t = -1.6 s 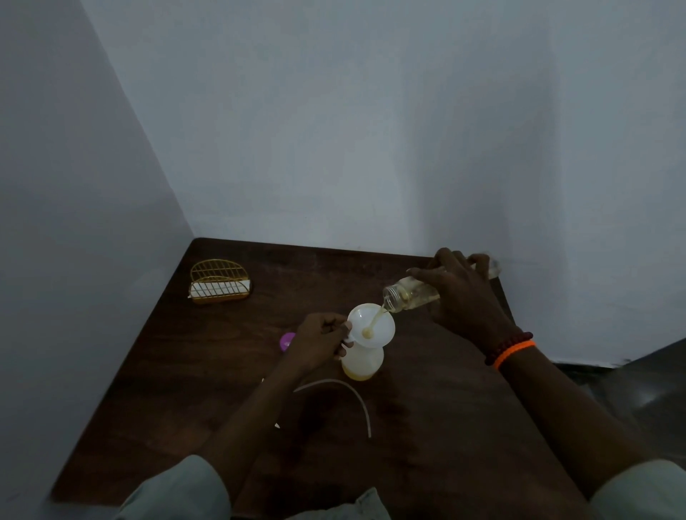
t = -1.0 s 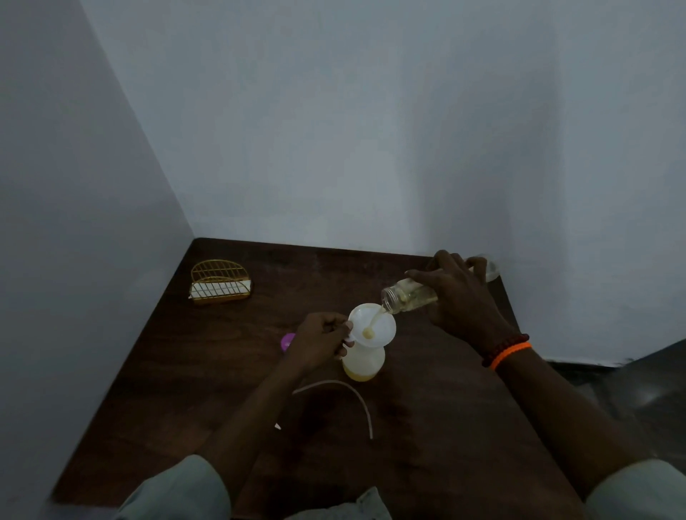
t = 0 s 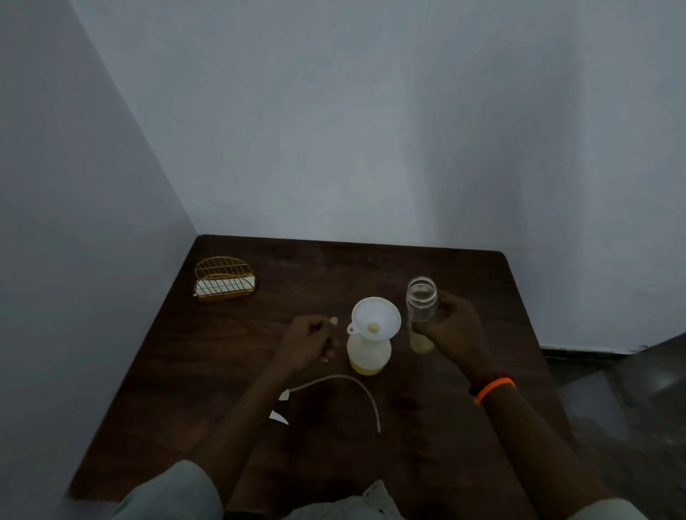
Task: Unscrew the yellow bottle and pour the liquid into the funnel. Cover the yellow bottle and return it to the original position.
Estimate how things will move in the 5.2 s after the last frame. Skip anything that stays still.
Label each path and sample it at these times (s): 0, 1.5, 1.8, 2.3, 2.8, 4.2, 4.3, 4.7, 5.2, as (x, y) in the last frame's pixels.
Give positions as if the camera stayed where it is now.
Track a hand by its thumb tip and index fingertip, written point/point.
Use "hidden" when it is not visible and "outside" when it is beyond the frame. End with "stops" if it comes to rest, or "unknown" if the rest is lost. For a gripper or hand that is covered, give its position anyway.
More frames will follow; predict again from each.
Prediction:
clear bottle of yellow liquid: (422, 318) (417, 350) (422, 348) (427, 353) (430, 356) (438, 341) (449, 341) (449, 337) (413, 255)
purple bottle cap: hidden (300, 339) (317, 283) (431, 322) (439, 324) (457, 304) (467, 304) (465, 299) (425, 205)
left hand: (333, 320)/(337, 335) (302, 344)/(295, 328) (326, 294)/(314, 274) (433, 338)/(437, 303) (440, 341)/(450, 307) (478, 321)/(467, 278) (470, 319)/(456, 271) (470, 315)/(459, 275) (431, 218)/(422, 187)
right hand: (412, 328)/(417, 301) (406, 361)/(414, 333) (412, 360)/(420, 332) (416, 358)/(426, 331) (418, 359)/(429, 338) (431, 344)/(441, 327) (438, 344)/(447, 321) (437, 336)/(450, 311) (407, 255)/(413, 224)

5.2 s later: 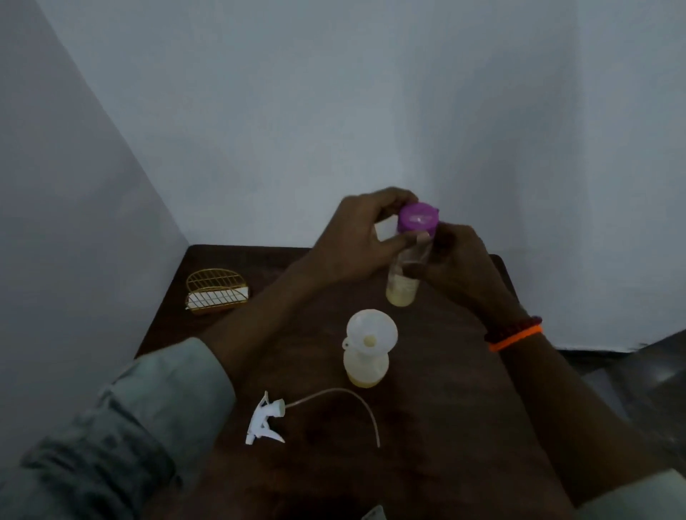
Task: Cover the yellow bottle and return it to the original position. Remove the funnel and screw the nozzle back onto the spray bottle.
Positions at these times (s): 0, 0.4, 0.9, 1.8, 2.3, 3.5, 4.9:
clear bottle of yellow liquid: (407, 268) (318, 229) (294, 236) stops
purple bottle cap: (418, 219) (311, 187) (289, 203) stops
white plastic funnel: (372, 332) (372, 332) (372, 332) (372, 332) (370, 328) (371, 325) (334, 260)
left hand: (425, 232)/(415, 198) (313, 198)/(307, 172) (286, 214)/(282, 197) (281, 228)/(277, 215) (342, 328)/(344, 331) (346, 328)/(351, 321) (316, 265)/(316, 262)
right hand: (402, 268)/(407, 235) (308, 231)/(319, 208) (288, 231)/(299, 221) (334, 240)/(348, 234) (392, 321)/(387, 323) (398, 323)/(392, 323) (349, 259)/(348, 255)

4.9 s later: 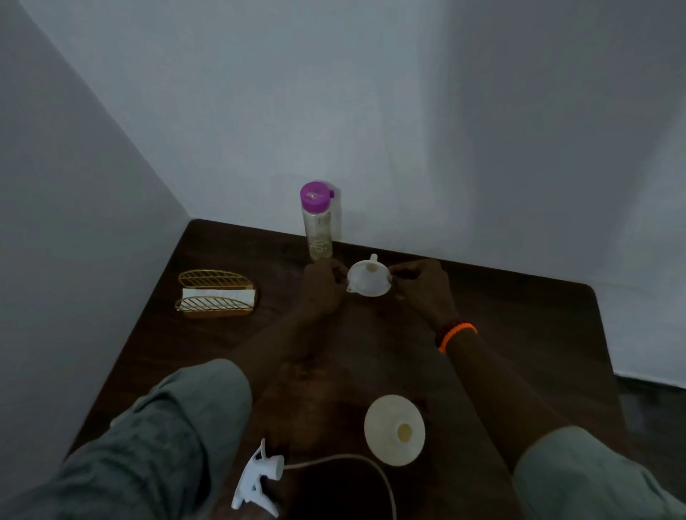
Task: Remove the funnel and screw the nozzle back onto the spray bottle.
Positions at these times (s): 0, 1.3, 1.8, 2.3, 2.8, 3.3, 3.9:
white spray nozzle with tube: (256, 478) (256, 478) (266, 453) (269, 457) (250, 426) (239, 434) (278, 434)
left hand: (344, 280)/(345, 275) (282, 409)/(272, 399) (262, 484)/(257, 456) (263, 474)/(257, 451) (236, 478)/(223, 431) (214, 517)/(210, 491) outside/(275, 502)
right hand: (389, 278)/(388, 271) (441, 404)/(441, 404) outside outside (417, 495)/(417, 491) (408, 432)/(412, 422) (402, 456)/(407, 425)

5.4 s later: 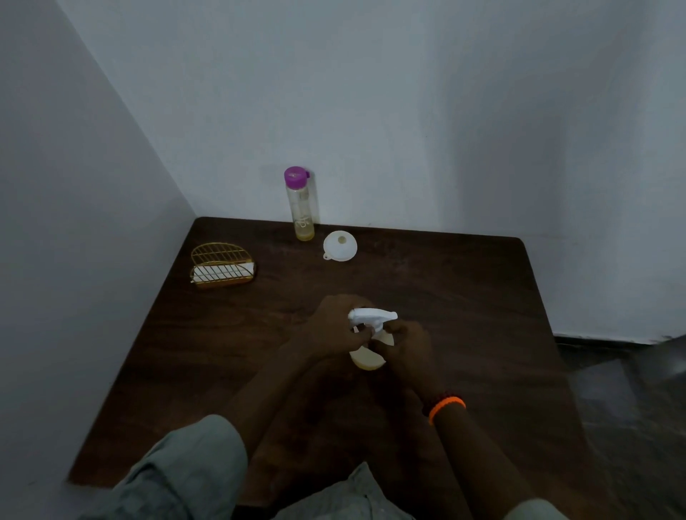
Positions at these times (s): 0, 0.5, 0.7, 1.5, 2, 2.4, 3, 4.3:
left hand: (375, 328)/(374, 310) (376, 332)/(378, 307) (384, 336)/(375, 312) (381, 338)/(375, 299) (380, 334)/(373, 296) (384, 333)/(374, 296) (378, 337)/(375, 294) (375, 332)/(384, 314)

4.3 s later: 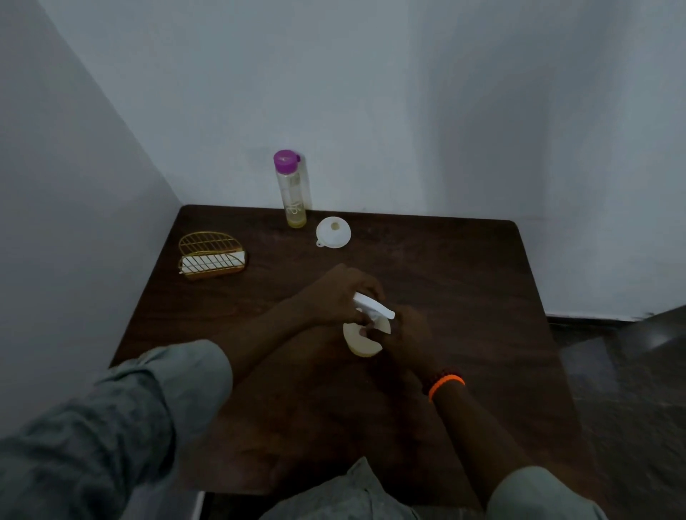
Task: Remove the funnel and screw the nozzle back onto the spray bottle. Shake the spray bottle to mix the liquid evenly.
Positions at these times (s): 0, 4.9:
white spray nozzle with tube: (373, 308) (390, 194)
translucent spray bottle: (364, 338) (386, 225)
right hand: (359, 329)/(378, 325) (390, 207)/(392, 193)

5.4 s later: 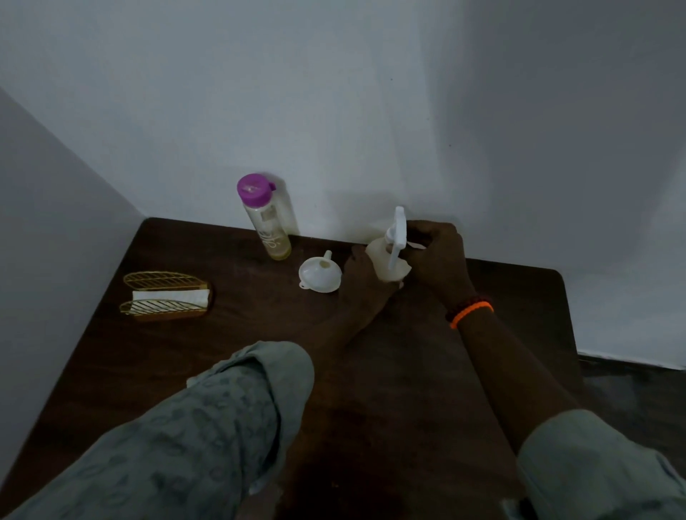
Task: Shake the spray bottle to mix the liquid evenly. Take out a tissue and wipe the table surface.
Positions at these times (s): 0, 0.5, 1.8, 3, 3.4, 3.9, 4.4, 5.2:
white tissue: (170, 300) (170, 300) (170, 300) (131, 288) (118, 331) (199, 395) (214, 465) (262, 374)
right hand: (395, 245)/(396, 227) (409, 265)/(419, 245) (199, 296)/(198, 295) (171, 281)/(169, 282) (169, 317)/(171, 316) (261, 389)/(260, 387) (277, 445)/(285, 408) (296, 369)/(285, 355)

